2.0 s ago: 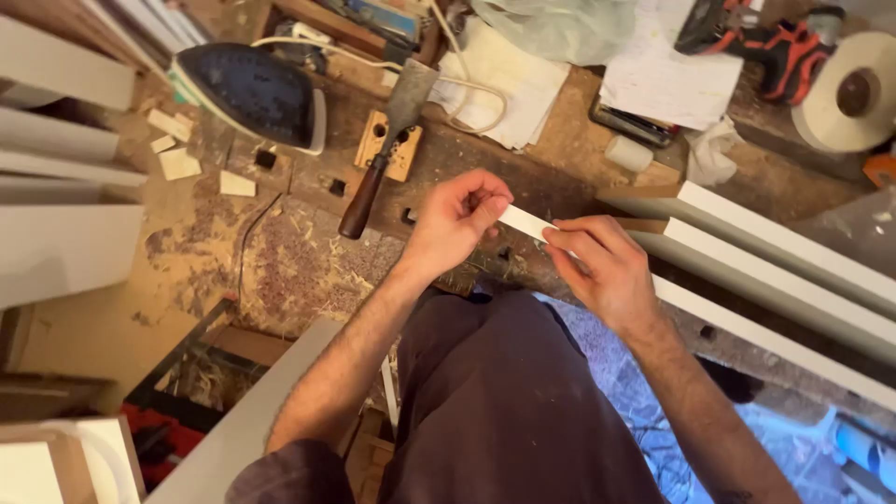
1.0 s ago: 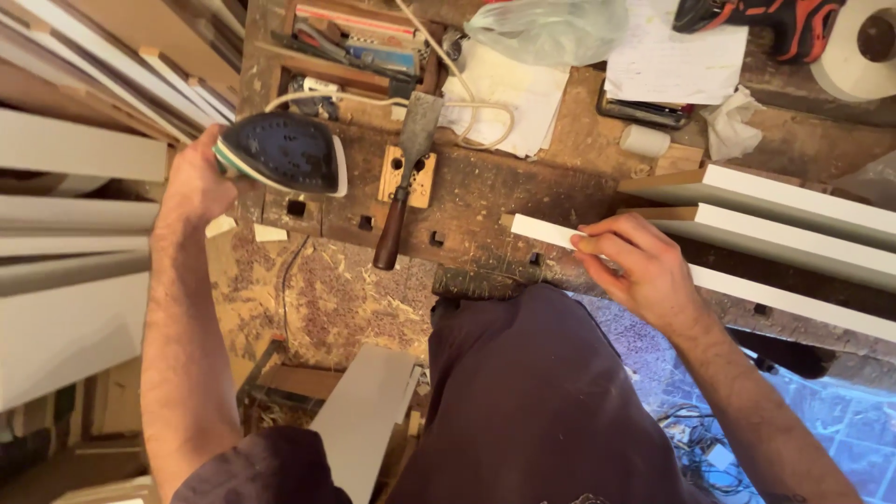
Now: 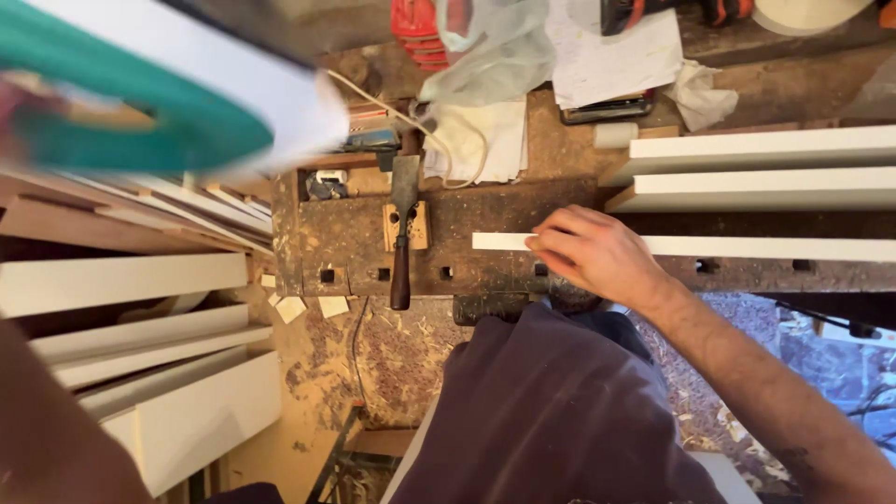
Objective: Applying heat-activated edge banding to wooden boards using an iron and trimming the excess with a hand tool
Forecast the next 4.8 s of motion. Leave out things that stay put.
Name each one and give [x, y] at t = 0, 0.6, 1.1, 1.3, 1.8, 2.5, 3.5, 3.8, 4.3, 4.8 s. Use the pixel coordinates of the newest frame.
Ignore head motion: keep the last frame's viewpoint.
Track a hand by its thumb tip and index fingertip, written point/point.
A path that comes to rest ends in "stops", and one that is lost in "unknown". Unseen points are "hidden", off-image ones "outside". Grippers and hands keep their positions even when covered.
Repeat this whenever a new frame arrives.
teal and white clothes iron: [161, 84] [410, 297] [432, 266] [433, 254] [437, 231] [505, 220] [584, 217] [539, 215] [580, 215] [644, 213]
white edge banding strip: [728, 248] [733, 246] [746, 237] [744, 235] [748, 232] [806, 235] outside [891, 228] outside outside
left hand: [105, 82]/[110, 85] [436, 277]/[414, 218] [448, 271]/[453, 226] [450, 266]/[455, 224] [454, 259]/[467, 214] [514, 255]/[539, 220] [564, 260]/[596, 217] [523, 259]/[551, 214] [555, 239]/[601, 213] [608, 240]/[649, 217]
right hand: [537, 251]/[540, 250] [530, 247]/[541, 245] [536, 243]/[547, 244] [539, 242]/[554, 243] [570, 241]/[578, 243] [649, 240]/[657, 242] [739, 245]/[754, 235] [738, 243]/[753, 234] [760, 241]/[772, 233] [820, 239]/[835, 231]

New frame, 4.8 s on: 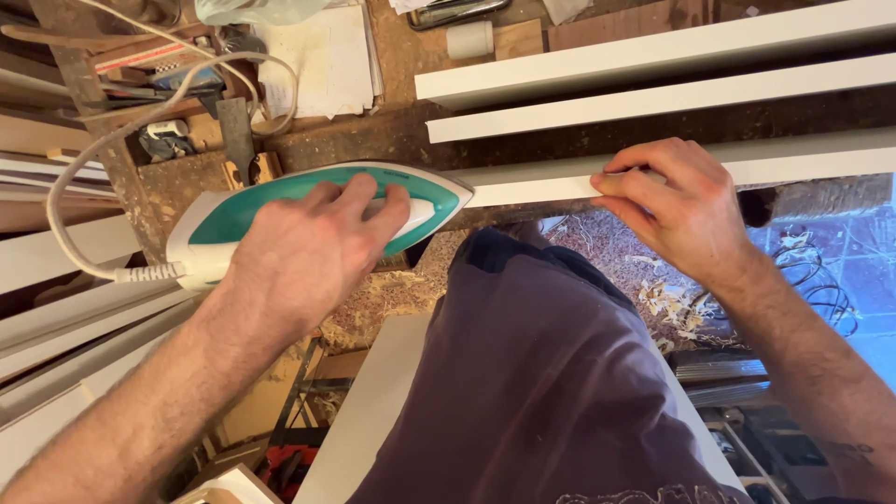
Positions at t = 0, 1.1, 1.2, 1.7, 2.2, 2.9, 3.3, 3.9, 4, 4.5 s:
teal and white clothes iron: [318, 224] [357, 230] [330, 228] [235, 230] [220, 231] [451, 221] [555, 211] [576, 195] [604, 192] [759, 171]
white edge banding strip: [735, 172] [696, 184] [683, 182] [638, 181] [631, 182] [761, 177] [775, 174] [758, 168] [762, 172] [839, 156]
left hand: [353, 227]/[393, 195] [404, 231]/[433, 198] [367, 237]/[405, 199] [300, 248]/[306, 201] [279, 241]/[294, 202] [491, 209]/[518, 188] [585, 205]/[633, 172] [615, 207]/[661, 169] [640, 201]/[687, 162] [776, 169]/[839, 135]
right hand: [588, 193]/[600, 184] [665, 182]/[677, 187] [666, 180]/[672, 186] [653, 175]/[663, 183] [680, 182]/[688, 177] [806, 181]/[825, 174] [867, 173]/[892, 167] outside outside outside

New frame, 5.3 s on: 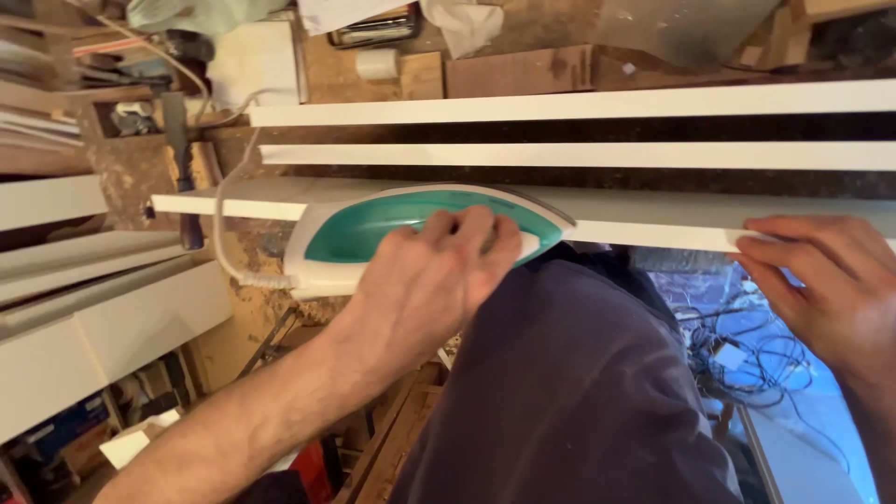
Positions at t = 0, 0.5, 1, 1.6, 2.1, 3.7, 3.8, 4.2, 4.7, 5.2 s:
teal and white clothes iron: [426, 239] [444, 244] [475, 251] [511, 252] [556, 257] [676, 267] [683, 268] [745, 276] [843, 288] [894, 295]
white edge banding strip: [588, 232] [605, 236] [629, 238] [659, 236] [694, 240] hidden [422, 223] [521, 230] [623, 235] [639, 240]
left hand: [449, 243]/[491, 223] [469, 251]/[515, 232] [494, 252]/[543, 235] [517, 257]/[588, 228] [570, 251]/[635, 232] [713, 271]/[768, 262] [719, 271]/[775, 262] [804, 283]/[845, 259] [873, 277]/outside outside
right hand: [735, 244]/[743, 245] [748, 256]/[754, 246] [778, 253]/[787, 249] [828, 254]/[850, 252] [872, 259]/[892, 259] unknown

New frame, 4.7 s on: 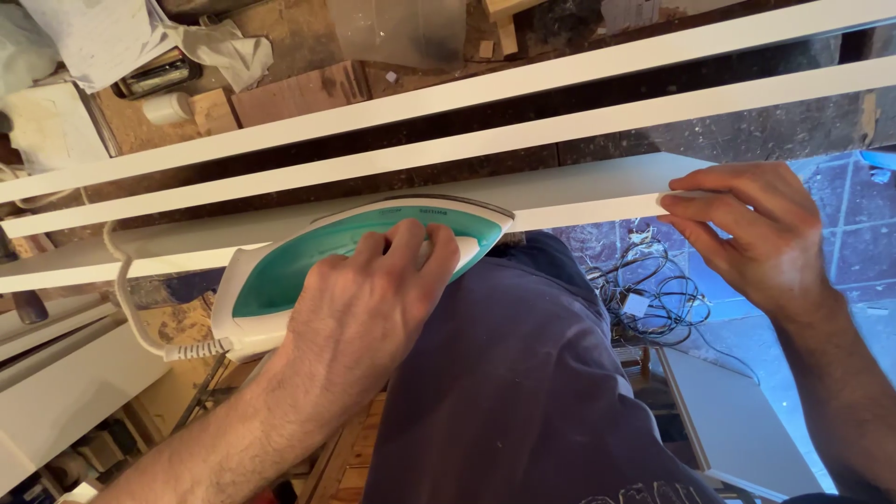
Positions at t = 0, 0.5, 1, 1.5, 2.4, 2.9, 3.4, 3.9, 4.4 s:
teal and white clothes iron: [358, 273] [397, 271] [442, 263] [493, 259] [585, 242] [630, 235] [622, 239] [639, 233] [732, 230]
white edge banding strip: [217, 259] [241, 258] [264, 254] [284, 252] [318, 247] [336, 244] [351, 238] [370, 237] [362, 247]
left hand: [393, 258]/[427, 237] [426, 252]/[466, 236] [471, 245]/[509, 229] [525, 244]/[560, 226] [615, 224]/[649, 212] [662, 221]/[690, 206] [684, 223]/[704, 217] [714, 227]/[731, 225] [778, 207]/[799, 201]
right hand: [661, 208]/[668, 207] [688, 211]/[698, 204] [715, 205]/[726, 201] [736, 205]/[747, 201] [758, 204]/[775, 195] [771, 206]/[793, 190] [713, 203]/[713, 170] [715, 201]/[726, 170] [784, 199]/[769, 176]

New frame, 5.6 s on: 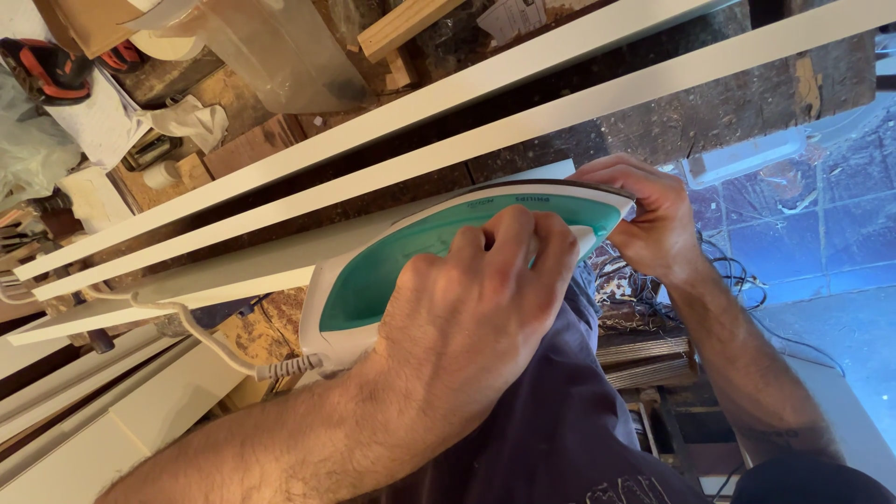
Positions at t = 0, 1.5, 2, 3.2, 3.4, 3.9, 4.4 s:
teal and white clothes iron: [459, 269] [438, 297] [430, 268] [415, 286] [421, 284] [417, 286] [381, 304]
white edge banding strip: [294, 279] [271, 287] stops
long white laminated board: [448, 151] [398, 148] [399, 123] [414, 139] [415, 139] [418, 139] [412, 145]
left hand: [516, 244]/[532, 229] [513, 265]/[519, 261] [517, 263]/[520, 263] [471, 278]/[493, 263] [485, 268]/[502, 257] [476, 275]/[496, 267] [439, 277]/[452, 264]
right hand: [572, 208]/[572, 193] [592, 141]/outside [557, 99]/[560, 26] [552, 107]/[560, 38] [551, 109]/[563, 41] [559, 111]/[569, 43] [566, 118]/[571, 46]

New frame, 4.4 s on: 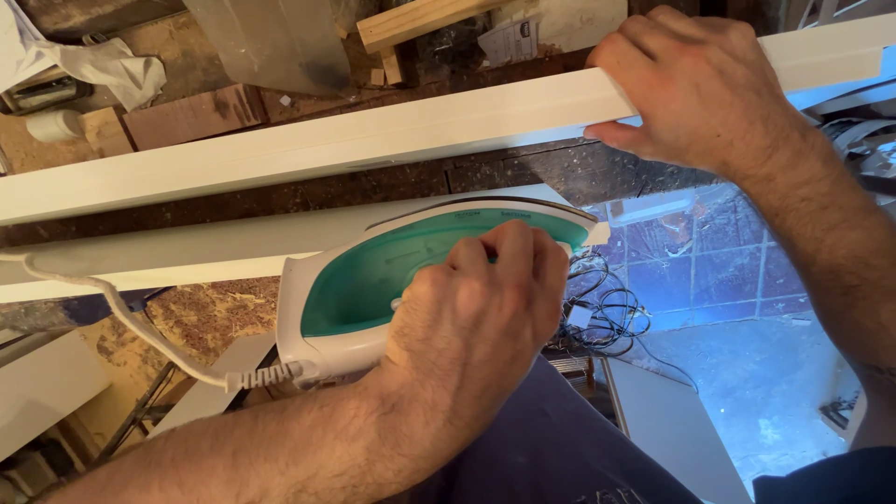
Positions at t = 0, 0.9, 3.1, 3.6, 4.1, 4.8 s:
teal and white clothes iron: [431, 284] [303, 313] [15, 344] outside outside outside
long white laminated board: [371, 141] [336, 157] hidden [320, 161] [249, 178] [194, 184]
left hand: [500, 260]/[515, 249] [362, 289]/[385, 276] [80, 322]/[79, 291] [6, 321]/[9, 293] outside outside

